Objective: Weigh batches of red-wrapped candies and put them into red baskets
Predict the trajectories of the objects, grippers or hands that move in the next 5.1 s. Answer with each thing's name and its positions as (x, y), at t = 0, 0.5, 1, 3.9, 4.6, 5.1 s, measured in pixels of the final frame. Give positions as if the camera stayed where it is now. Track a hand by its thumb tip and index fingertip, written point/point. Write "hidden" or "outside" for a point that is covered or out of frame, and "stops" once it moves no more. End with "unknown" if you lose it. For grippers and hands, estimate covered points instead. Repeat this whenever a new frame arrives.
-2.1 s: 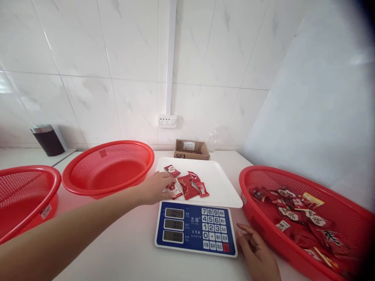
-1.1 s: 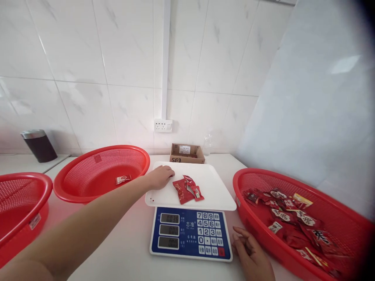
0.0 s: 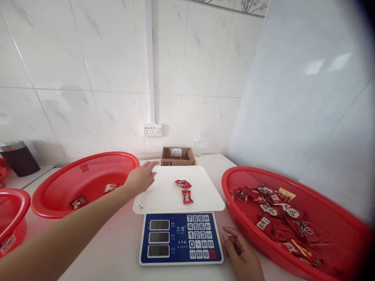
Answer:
pair of small red candies: (185, 190) (185, 190) (167, 178) hidden hidden hidden
handful of red-wrapped candies: hidden hidden hidden (223, 164) (177, 176) (181, 174)
left hand: (155, 172)/(158, 164) (182, 189)/(181, 174) (169, 181)/(169, 180) (130, 210)/(131, 208) (128, 210)/(132, 212) (127, 210)/(132, 213)
right hand: (224, 237)/(221, 229) (225, 235)/(222, 229) (225, 237)/(223, 230) (212, 161)/(213, 158) (165, 181)/(167, 182) (173, 181)/(169, 169)

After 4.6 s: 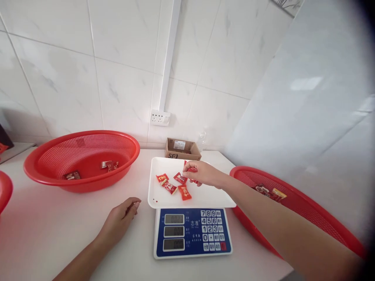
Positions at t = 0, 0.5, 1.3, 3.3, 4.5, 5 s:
handful of red-wrapped candies: (189, 169) (191, 168) (168, 183) (188, 181) stops
long dark red candy packet: hidden hidden hidden (255, 178) (167, 189) (167, 189)
right hand: (184, 175)/(185, 176) (190, 175)/(183, 162) (171, 187)/(164, 178) (257, 180)/(249, 173) (250, 209)/(243, 217) unknown

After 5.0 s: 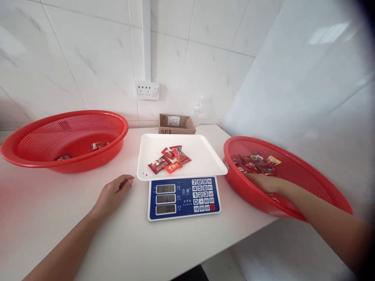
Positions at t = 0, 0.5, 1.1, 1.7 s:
small red wrapped candy: hidden (256, 180) (185, 165) (185, 165)
small red wrapped candy: hidden hidden (202, 152) (284, 179)

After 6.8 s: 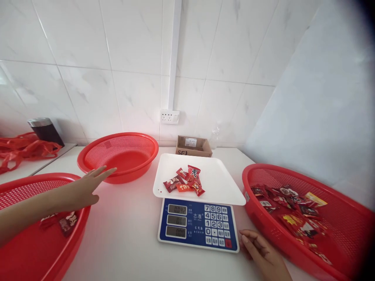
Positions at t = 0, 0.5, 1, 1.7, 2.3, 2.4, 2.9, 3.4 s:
red plastic basket: (36, 230) (24, 199) (43, 191) stops
orange-red wrapped candy: (185, 187) (185, 187) (185, 187) (185, 187) (187, 185) (187, 176) (162, 171) (139, 166)
long dark red candy packet: (172, 183) (172, 183) (172, 183) (140, 169) (128, 165) stops
left hand: (98, 195)/(111, 167) (82, 187)/(103, 168) (158, 190)/(161, 177) (149, 173)/(149, 162) (194, 191)/(193, 170) (191, 180)/(190, 173) (159, 155)/(153, 149) (208, 185)/(204, 176)
right hand: (240, 235)/(236, 235) (242, 236)/(238, 235) (238, 230)/(233, 227) (238, 232)/(233, 228) stops

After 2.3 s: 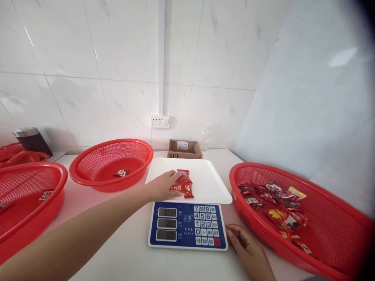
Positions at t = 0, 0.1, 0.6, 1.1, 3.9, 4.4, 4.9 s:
orange-red wrapped candy: (176, 187) (177, 179) (153, 175) (129, 172) hidden hidden hidden
bunch of red candy packets: hidden hidden hidden hidden (275, 169) (181, 175) (186, 163)
left hand: (183, 193)/(183, 173) (180, 182)/(180, 176) (149, 160)/(144, 154) (197, 186)/(193, 178) unknown
right hand: (227, 231)/(223, 228) (227, 230)/(223, 228) (227, 230)/(223, 229) (228, 231)/(225, 229) (263, 171)/(268, 169) (177, 178)/(176, 159) (175, 166)/(179, 156)

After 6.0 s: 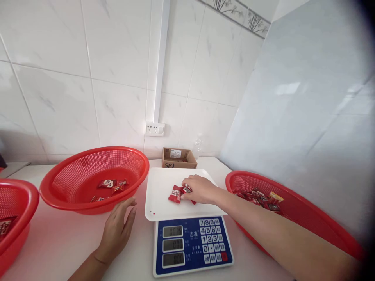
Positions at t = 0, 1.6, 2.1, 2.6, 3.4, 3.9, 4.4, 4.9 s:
bunch of red candy packets: (186, 190) (179, 195) stops
red packet with white logo: hidden hidden (275, 206) (214, 178) (175, 184) stops
small red and white candy: hidden hidden hidden hidden hidden (254, 201) (255, 181) (189, 192)
right hand: (180, 197)/(182, 189) (255, 202)/(251, 195) (274, 199)/(274, 202) (222, 173)/(220, 175) (249, 201)/(244, 197) (259, 206)/(258, 210) (252, 183)/(250, 178) (198, 186)/(194, 175)

